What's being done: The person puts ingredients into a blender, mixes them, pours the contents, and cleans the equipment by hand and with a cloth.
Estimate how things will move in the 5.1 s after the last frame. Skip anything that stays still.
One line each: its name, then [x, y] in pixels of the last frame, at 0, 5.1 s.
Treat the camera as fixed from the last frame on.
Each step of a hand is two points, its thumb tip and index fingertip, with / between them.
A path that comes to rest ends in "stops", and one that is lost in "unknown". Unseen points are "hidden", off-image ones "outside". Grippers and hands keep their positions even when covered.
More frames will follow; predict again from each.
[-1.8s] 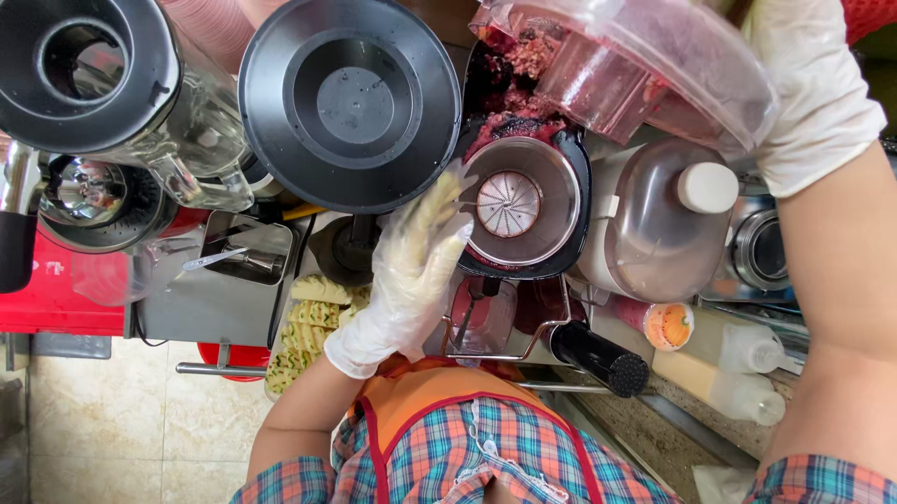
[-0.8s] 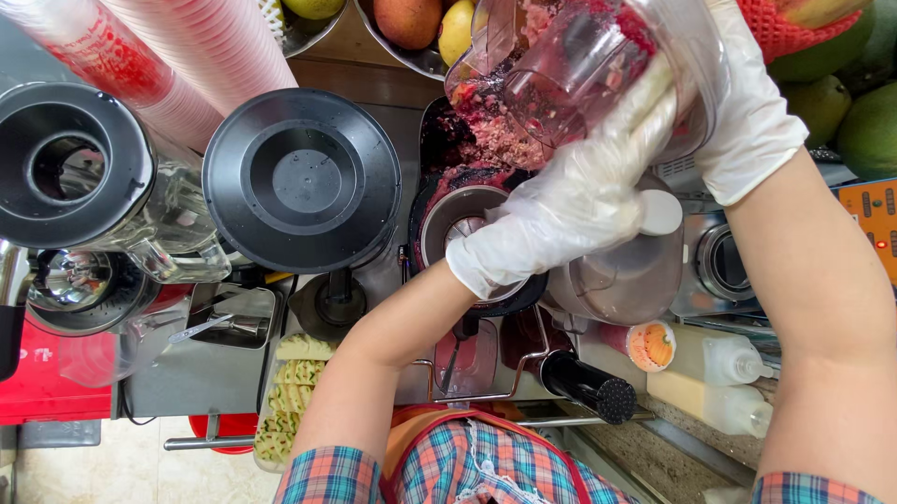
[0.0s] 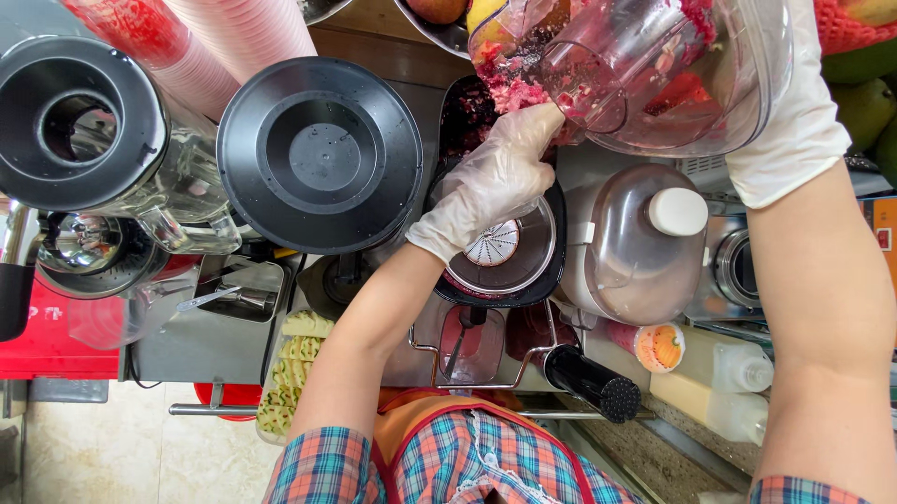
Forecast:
left hand: [542, 164]/[589, 112] [494, 234]/[519, 213]

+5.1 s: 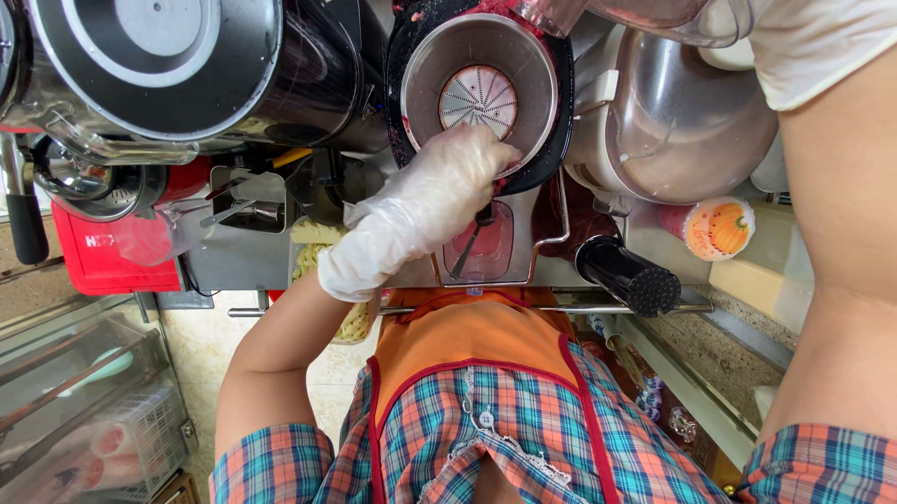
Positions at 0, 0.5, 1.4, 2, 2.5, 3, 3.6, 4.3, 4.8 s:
clear juicer lid with steel feed chute: hidden hidden outside [572, 41] [497, 113] [467, 133] [443, 154] hidden hidden
clump of red fruit pulp: hidden hidden [468, 30] [464, 84] [351, 262] [367, 269] [322, 306] [273, 365] [325, 321]
left hand: [483, 184]/[511, 156] [535, 88]/[516, 65] [487, 94]/[481, 28] [456, 102]/[449, 62] [341, 274]/[348, 237] [355, 279]/[365, 248] [306, 312]/[319, 286] [274, 362]/[274, 360] [328, 319]/[332, 318]

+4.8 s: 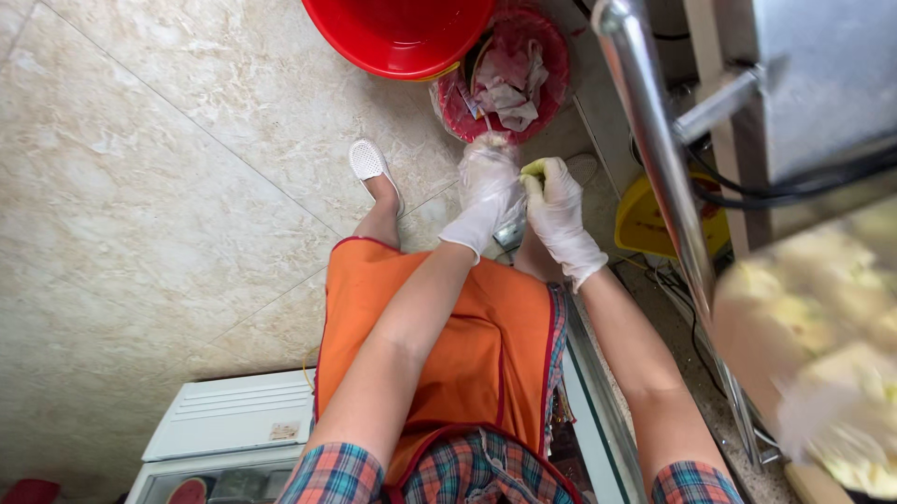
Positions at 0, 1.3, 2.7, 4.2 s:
left hand: [512, 152]/[507, 151] [415, 199]/[411, 178] outside outside
right hand: [526, 181]/[530, 174] [443, 108]/[460, 83] [838, 433]/[823, 423] outside

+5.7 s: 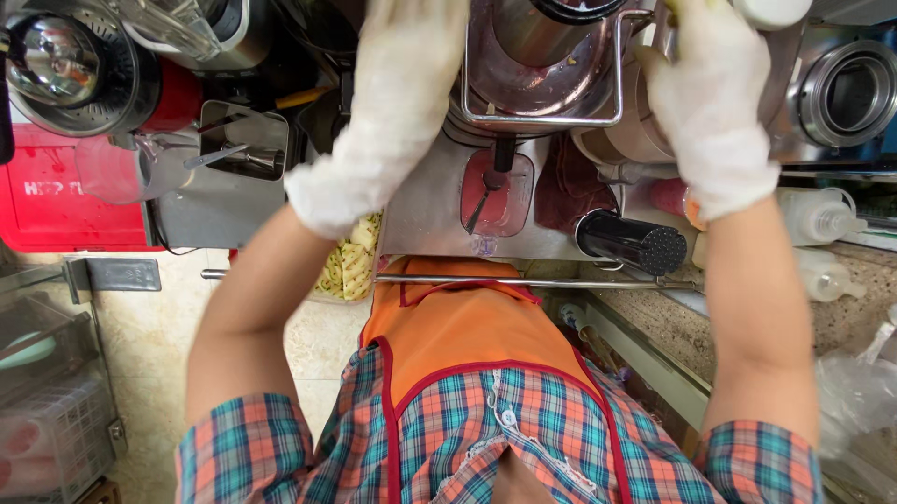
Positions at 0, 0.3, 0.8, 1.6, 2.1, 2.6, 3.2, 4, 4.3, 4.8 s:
clear plastic measuring jug: [572, 182] [572, 182] [554, 193] [263, 367] [187, 273] [179, 287] [112, 398] [411, 236] [394, 121] [355, 113]
left hand: [443, 48]/[439, 20] [475, 128]/[449, 90] [351, 245]/[338, 241] [267, 267]/[260, 263] [199, 397]/[189, 396] [211, 409]/[207, 404] [111, 364]/[105, 350] [352, 123]/[358, 134] [349, 125]/[354, 120] [346, 161]/[348, 149]
right hand: [650, 50]/[666, 13] [577, 175]/[639, 158] [579, 180]/[584, 181] [368, 382]/[371, 372] [248, 275]/[247, 271] [233, 292]/[234, 287] [210, 385]/[218, 376] [545, 267]/[563, 252] [504, 158]/[533, 162] [475, 144]/[491, 143]

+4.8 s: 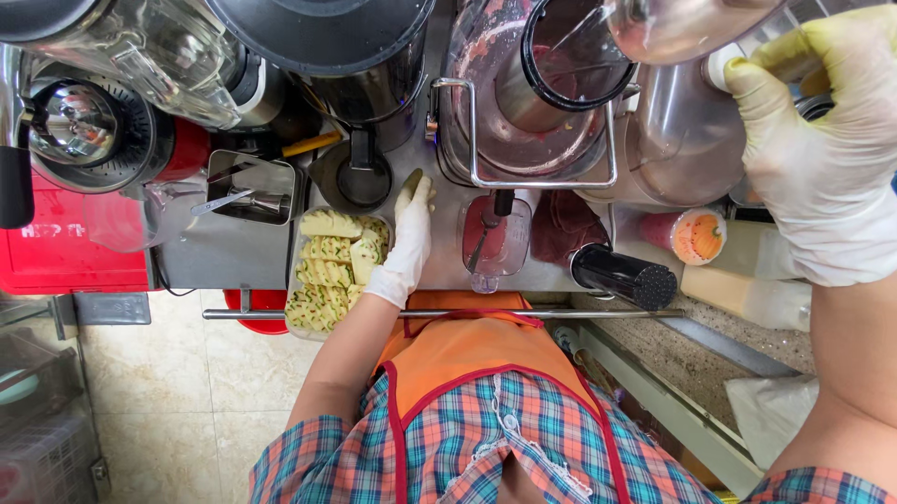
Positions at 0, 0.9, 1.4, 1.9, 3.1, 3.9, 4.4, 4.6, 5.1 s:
clear plastic measuring jug: [687, 25] [678, 99] [703, 230] [616, 207] [602, 218] [602, 218] hidden hidden hidden
maroon cloth: [565, 228] [565, 228] [565, 228] [565, 228] [539, 223] [262, 439] [202, 441] [238, 382] [282, 270]
small red waste bin with plastic liner: [294, 295] [294, 295] [294, 295] [294, 295] [294, 295] [294, 295] [294, 295] [294, 295] [345, 281]
left hand: [424, 181]/[421, 171] [422, 203]/[423, 195] [426, 198]/[428, 189] [435, 158]/[433, 149] [420, 140]/[429, 140] [345, 365]/[355, 351] [233, 429]/[241, 415] [277, 395]/[282, 385] [345, 315]/[335, 323]
right hand: [721, 109]/[756, 102] [692, 84]/[721, 62] [700, 299]/[688, 293] [621, 221]/[618, 226] [537, 239]/[552, 229] [431, 355]/[430, 351] [328, 367]/[322, 366] [334, 326]/[334, 324] [341, 250]/[336, 234]

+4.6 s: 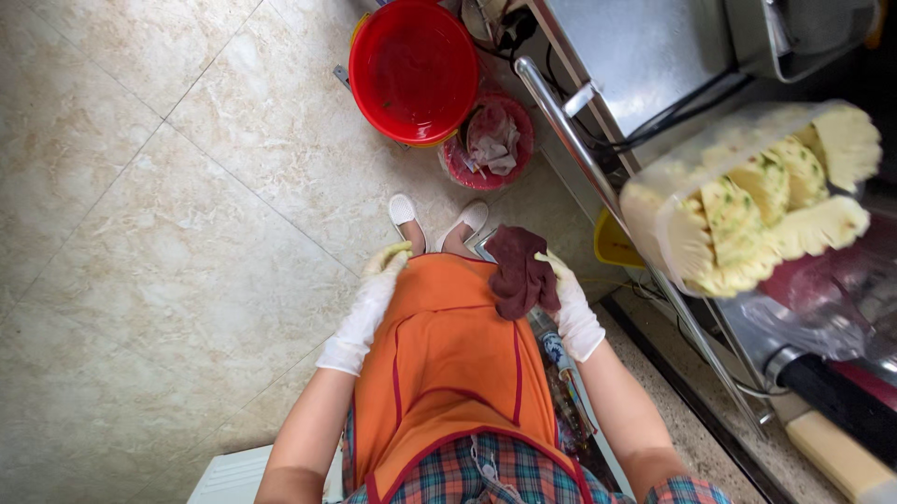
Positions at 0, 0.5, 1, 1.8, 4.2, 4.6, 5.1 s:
maroon cloth: [521, 270] [550, 144] [508, 98] [519, 221] [625, 139] stops
small red waste bin with plastic liner: [486, 140] [483, 164] [467, 192] [494, 166] stops
left hand: [405, 253]/[408, 243] [456, 199]/[427, 192] [438, 218]/[435, 212] [464, 199]/[434, 181] outside outside outside
right hand: [546, 250]/[532, 242] [542, 148]/[554, 128] [497, 101]/[501, 81] [536, 237]/[527, 218] unknown

